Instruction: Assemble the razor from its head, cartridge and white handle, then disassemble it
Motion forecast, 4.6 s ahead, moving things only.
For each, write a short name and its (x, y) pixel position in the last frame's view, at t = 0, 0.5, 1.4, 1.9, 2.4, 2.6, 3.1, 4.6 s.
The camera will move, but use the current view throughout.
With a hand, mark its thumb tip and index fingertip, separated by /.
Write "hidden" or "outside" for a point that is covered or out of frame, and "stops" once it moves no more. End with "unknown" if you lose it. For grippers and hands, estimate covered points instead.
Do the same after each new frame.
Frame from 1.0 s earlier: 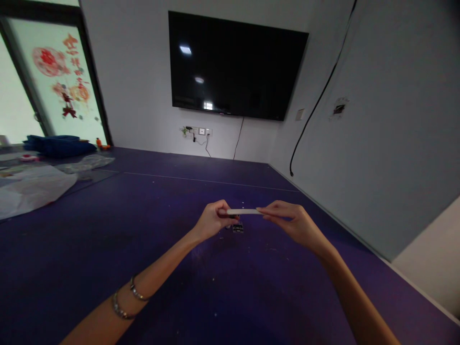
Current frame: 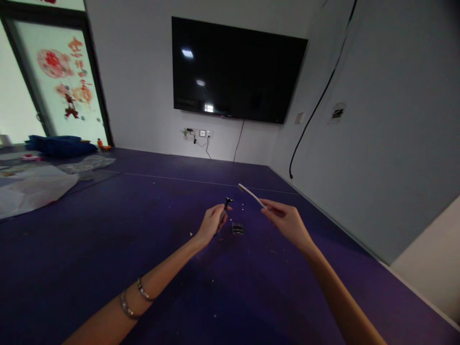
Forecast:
white toothbrush: (257, 199) (259, 211) (252, 230) (252, 228) (250, 229) (248, 235) (246, 235) (254, 217)
left hand: (225, 206)/(231, 211) (233, 213)/(232, 212) stops
right hand: (264, 209)/(259, 200) (259, 215)/(255, 204) (253, 236)/(250, 223) (253, 237)/(250, 223) (250, 238)/(248, 225) (248, 242)/(247, 228) (245, 243)/(245, 229) (252, 225)/(254, 212)

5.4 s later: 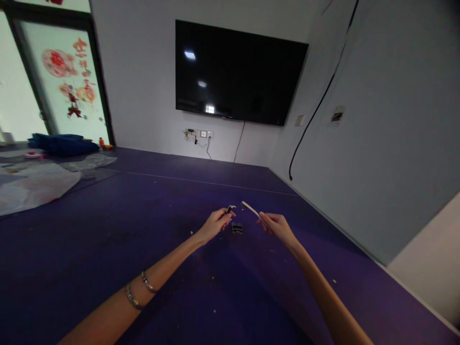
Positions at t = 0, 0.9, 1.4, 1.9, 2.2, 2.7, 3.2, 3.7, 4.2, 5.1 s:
black and silver razor handle: (226, 217) (228, 223) (230, 228) (229, 227) (230, 228) (229, 229) (228, 224) (224, 220) (225, 215) (224, 216)
white toothbrush: (257, 214) (255, 217) (252, 221) (253, 222) (252, 221) (254, 223) (255, 221) (253, 212) (241, 216) (249, 216)
left hand: (232, 214)/(235, 216) (236, 218)/(239, 223) (234, 217)/(239, 226) (234, 216)/(236, 226) (234, 218)/(236, 227) (234, 218)/(236, 228) (232, 215)/(233, 224) (230, 215)/(229, 219) (231, 214)/(232, 218) (227, 217)/(233, 212)
right hand: (260, 214)/(258, 224) (256, 218)/(256, 228) (253, 219)/(252, 229) (252, 221)/(253, 231) (252, 220)/(253, 230) (252, 221)/(253, 232) (255, 220)/(255, 230) (255, 212)/(248, 217) (242, 218)/(238, 223) (258, 221)/(248, 215)

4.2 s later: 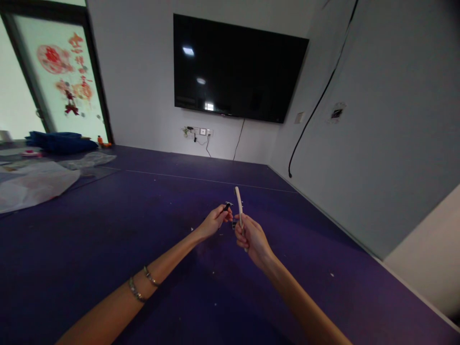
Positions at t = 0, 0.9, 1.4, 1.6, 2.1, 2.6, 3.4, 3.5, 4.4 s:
white toothbrush: (241, 213) (248, 212) (248, 217) (248, 224) (244, 227) (248, 225) (252, 223) (253, 211) (236, 232)
right hand: (242, 215)/(237, 219) (258, 217)/(247, 211) (258, 221)/(247, 217) (259, 222)/(248, 218) (255, 224)/(244, 221) (258, 222)/(248, 218) (262, 223)/(252, 218) (260, 217)/(251, 210) (235, 223)/(233, 228)

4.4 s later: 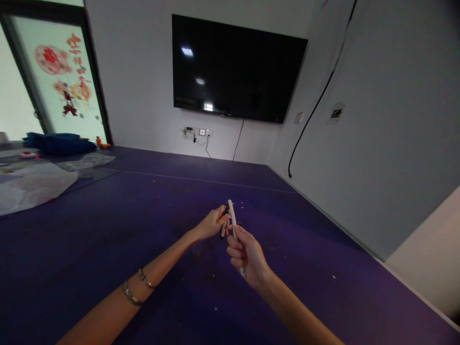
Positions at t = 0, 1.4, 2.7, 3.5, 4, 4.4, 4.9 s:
black and silver razor handle: (224, 220) (224, 219) (223, 235) (222, 238) stops
white toothbrush: (236, 234) (237, 235) (236, 215) stops
left hand: (230, 216)/(229, 219) (231, 216)/(230, 218) (231, 228)/(228, 230) (231, 231)/(227, 233) stops
right hand: (235, 225)/(233, 230) (237, 226)/(238, 231) (237, 212)/(239, 221) (237, 215)/(241, 225) (238, 215)/(242, 225) (237, 215)/(240, 224) (236, 215)/(239, 223)

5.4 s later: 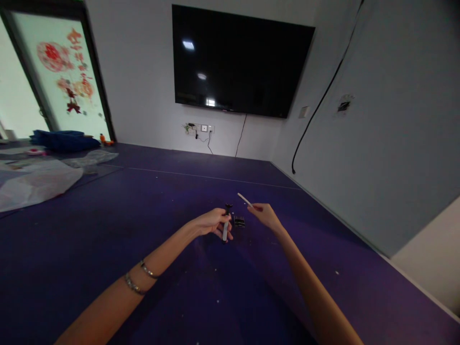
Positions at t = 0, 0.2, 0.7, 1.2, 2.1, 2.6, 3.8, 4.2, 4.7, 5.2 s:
black and silver razor handle: (226, 226) (224, 215) (225, 214) (224, 214) (227, 219) (227, 219) (226, 213) (229, 214) stops
white toothbrush: (250, 204) (253, 200) (235, 235) stops
razor cartridge with green strip: (239, 220) (239, 220) (239, 220) (239, 220) (239, 220) (239, 220) (239, 199) (235, 198) (232, 201) (232, 201)
left hand: (232, 219)/(230, 220) (230, 209)/(228, 209) (231, 209)/(229, 209) (231, 209)/(230, 210) (234, 214)/(233, 215) (234, 213)/(233, 214) (234, 214)/(227, 212) (236, 216)/(227, 217) stops
right hand: (248, 206)/(248, 209) (252, 202)/(250, 209) (235, 226)/(237, 229) (235, 222)/(239, 228) (240, 221)/(239, 221) (244, 217)/(240, 216) (246, 203)/(241, 199) (243, 202)/(235, 199) (240, 203)/(231, 200) (241, 203)/(230, 202)

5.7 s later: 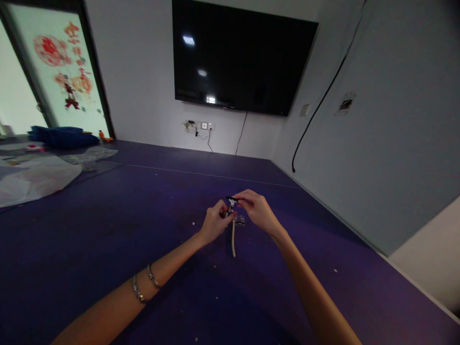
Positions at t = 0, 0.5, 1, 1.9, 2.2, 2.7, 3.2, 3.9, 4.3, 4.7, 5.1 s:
black and silver razor handle: (229, 211) (223, 203) (225, 209) (225, 233) stops
razor cartridge with green strip: (232, 198) (223, 185) (224, 190) (226, 218) (226, 217) hidden hidden hidden hidden hidden hidden
dark razor cartridge: hidden hidden hidden (211, 214) (211, 214) (225, 200) (229, 203) (231, 205) (231, 201) (232, 203) (231, 206)
left hand: (236, 212)/(226, 214) (226, 193)/(230, 195) (226, 198)/(230, 203) (214, 216)/(212, 210) (212, 218)/(211, 210) (223, 198)/(226, 198) (225, 200)/(228, 204) (228, 203)/(231, 204) (227, 204)/(228, 200) stops
right hand: (240, 201)/(231, 198) (230, 208)/(224, 207) (225, 211)/(224, 217) (230, 223)/(233, 226) (235, 218)/(237, 222) (236, 206)/(233, 200) (234, 207)/(230, 202) (232, 208)/(228, 204) (236, 205)/(232, 201) (236, 206)/(234, 202) (238, 207)/(235, 205)

